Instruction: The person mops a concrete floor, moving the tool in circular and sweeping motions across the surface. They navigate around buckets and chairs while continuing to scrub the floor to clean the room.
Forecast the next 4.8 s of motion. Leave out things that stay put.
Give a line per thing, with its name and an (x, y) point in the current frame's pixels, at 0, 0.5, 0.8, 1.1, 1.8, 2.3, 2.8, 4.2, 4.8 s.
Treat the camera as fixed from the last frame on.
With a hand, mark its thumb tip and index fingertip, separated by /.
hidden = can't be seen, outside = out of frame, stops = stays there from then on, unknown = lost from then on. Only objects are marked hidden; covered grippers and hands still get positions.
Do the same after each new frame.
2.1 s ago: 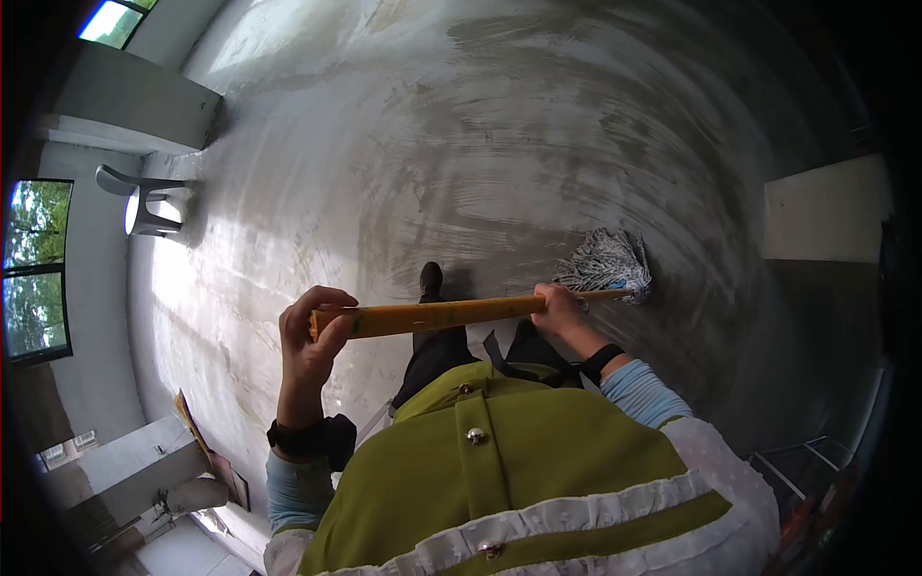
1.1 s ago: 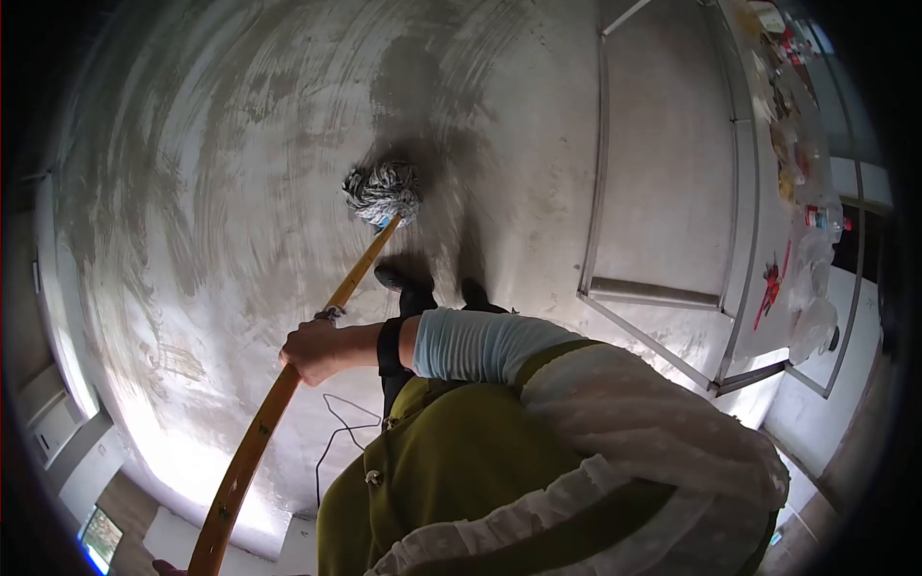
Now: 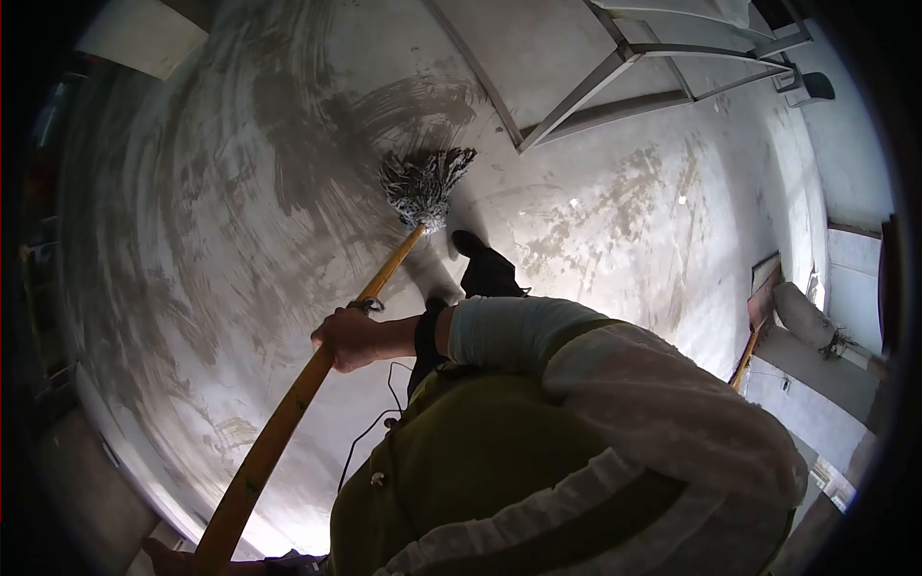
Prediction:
string mop with yellow handle: (377, 284) (563, 295) (623, 309) (643, 371) (722, 358) (778, 236) (807, 281) (823, 250) (824, 263)
left hand: outside outside (702, 557)/(687, 552) (698, 546)/(695, 540) (769, 465)/(769, 458) (826, 351)/(821, 348) (835, 370)/(835, 364) (857, 291)/(854, 285) (848, 294)/(848, 291)
right hand: (340, 356)/(331, 347) (516, 375)/(511, 369) (582, 360)/(577, 356) (610, 389)/(607, 388) (702, 362)/(698, 365) (743, 255)/(741, 254) (774, 278)/(772, 277) (792, 233)/(792, 234) (796, 242)/(796, 243)

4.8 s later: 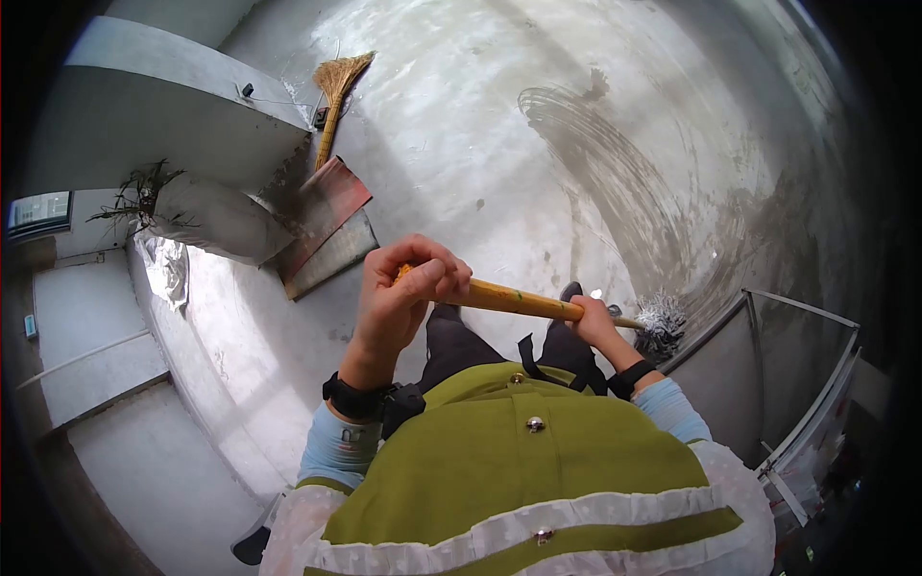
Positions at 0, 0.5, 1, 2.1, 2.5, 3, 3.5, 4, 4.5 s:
string mop with yellow handle: (559, 310) (289, 252) (370, 254) (465, 303) (369, 275) (382, 298) (562, 321) (531, 423) (399, 370)
left hand: (432, 263)/(447, 273) (104, 396)/(116, 391) (112, 393)/(131, 396) (207, 502)/(223, 494) (170, 434)/(183, 419) (233, 449)/(238, 464) (329, 364)/(325, 368) (477, 388)/(463, 390) (153, 350)/(153, 336)
right hand: (569, 317)/(572, 313) (311, 291)/(305, 283) (367, 292)/(353, 260) (400, 291)/(407, 294) (311, 297)/(323, 285) (346, 333)/(351, 333) (506, 313)/(506, 317) (524, 397)/(522, 398) (366, 323)/(370, 327)

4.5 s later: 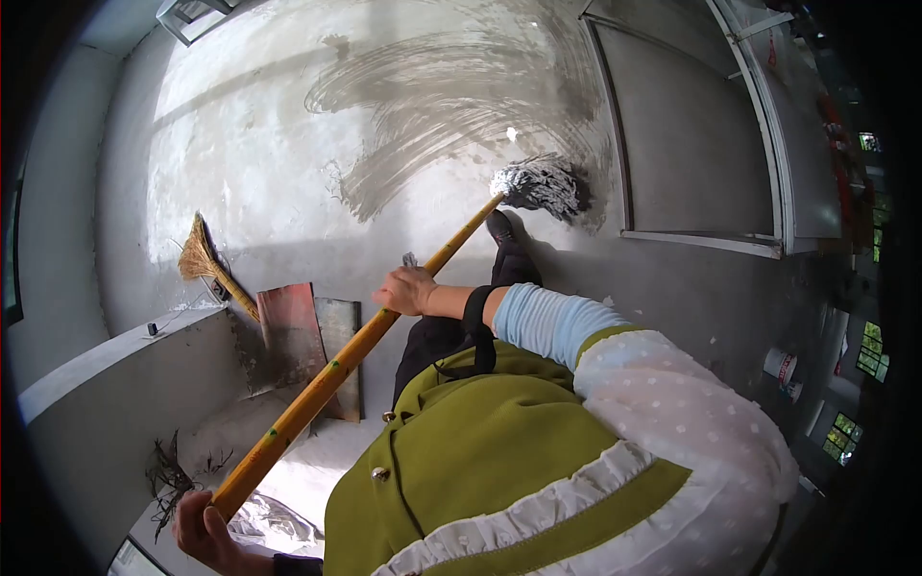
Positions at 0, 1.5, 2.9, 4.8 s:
string mop with yellow handle: (436, 262) (653, 424) (621, 524) (605, 570)
left hand: (206, 504)/(205, 499) (642, 457)/(634, 455) outside outside
right hand: (382, 296)/(393, 301) (637, 395)/(636, 399) (578, 524)/(576, 514) (572, 573)/(571, 568)

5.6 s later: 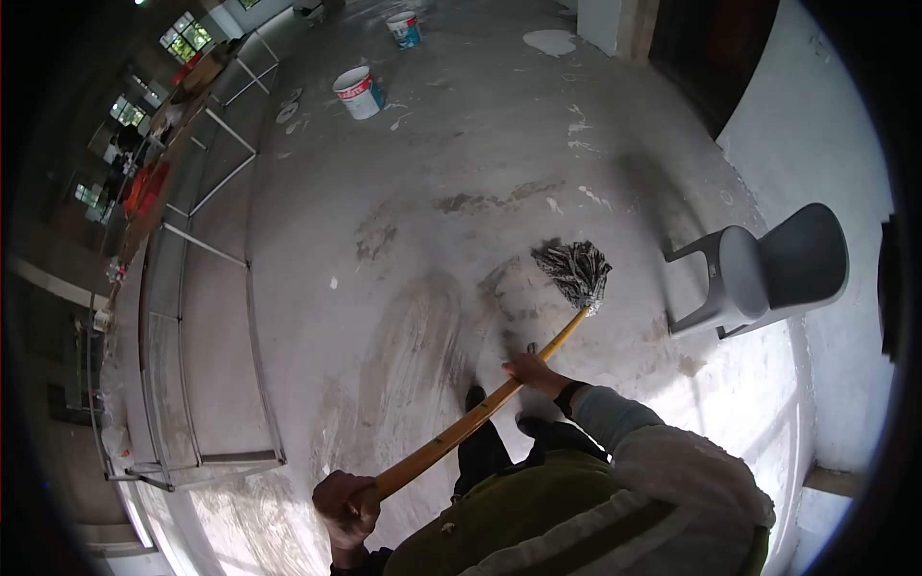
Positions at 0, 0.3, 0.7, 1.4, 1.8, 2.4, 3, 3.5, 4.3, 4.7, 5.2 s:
string mop with yellow handle: (549, 350) (550, 377) (559, 406) (677, 547) (684, 548) (754, 513) (814, 493) (840, 471) hidden hidden hidden
left hand: (375, 488)/(369, 485) (336, 376)/(334, 372) (339, 344)/(337, 348) (690, 502)/(679, 504) (750, 523)/(747, 521) (816, 486)/(818, 479) unknown
right hand: (508, 374)/(511, 373) (513, 380)/(514, 380) (498, 381)/(497, 383) (640, 506)/(638, 505) (654, 532)/(650, 533) (713, 521)/(709, 518) (778, 499)/(775, 495) (807, 488)/(801, 485) (863, 412)/(855, 420) (871, 377)/(864, 383) (858, 394)/(856, 394)

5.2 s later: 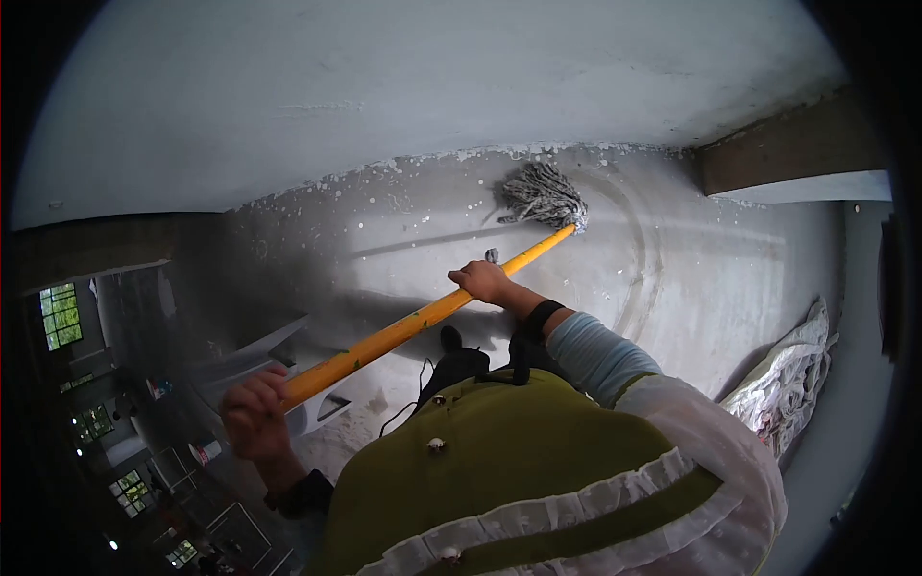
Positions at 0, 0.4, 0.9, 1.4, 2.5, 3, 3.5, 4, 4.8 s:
string mop with yellow handle: (513, 265) (440, 322) (295, 364) (242, 286) (162, 249) (150, 245) (136, 274) (126, 307) (123, 314)
left hand: (239, 415)/(263, 411) (304, 361)/(302, 366) (197, 413)/(199, 410) (160, 300)/(163, 305) (105, 258)/(110, 263) (113, 254)/(114, 257) (109, 283)/(110, 286) (101, 321)/(102, 322) (103, 351)/(104, 350)
right hand: (460, 285)/(461, 285) (508, 289)/(519, 290) (379, 333)/(379, 318) (320, 277)/(323, 266) (206, 222)/(212, 223) (185, 233)/(188, 232) (164, 264)/(166, 262) (148, 295)/(153, 294) (141, 328)/(141, 327)

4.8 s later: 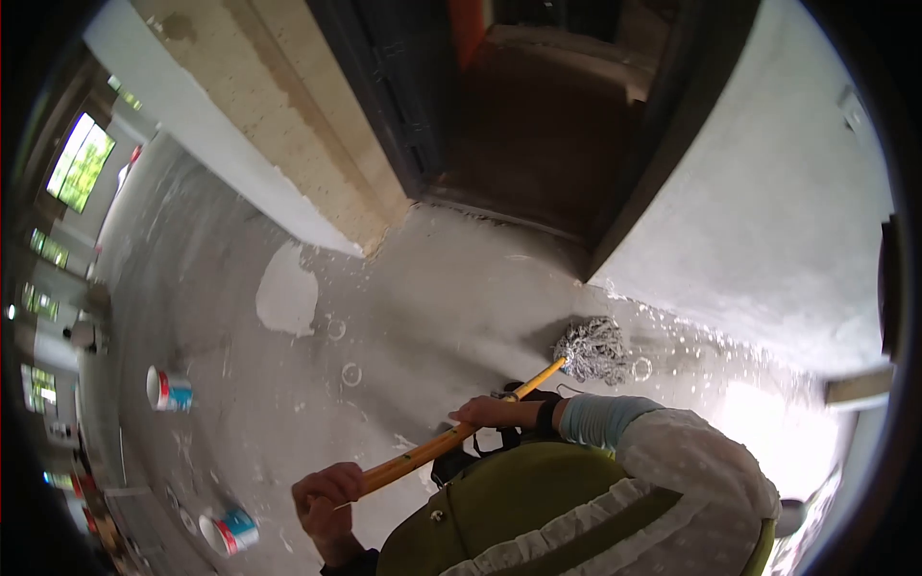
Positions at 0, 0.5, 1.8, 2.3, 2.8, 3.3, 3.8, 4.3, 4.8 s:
string mop with yellow handle: (526, 387) (463, 461) (530, 541) outside outside outside outside outside outside
left hand: (330, 500)/(338, 499) (213, 516)/(221, 528) outside unknown
right hand: (467, 428)/(451, 420) (390, 467)/(383, 460) (477, 524)/(477, 521) (312, 568)/(310, 565) outside outside outside outside outside

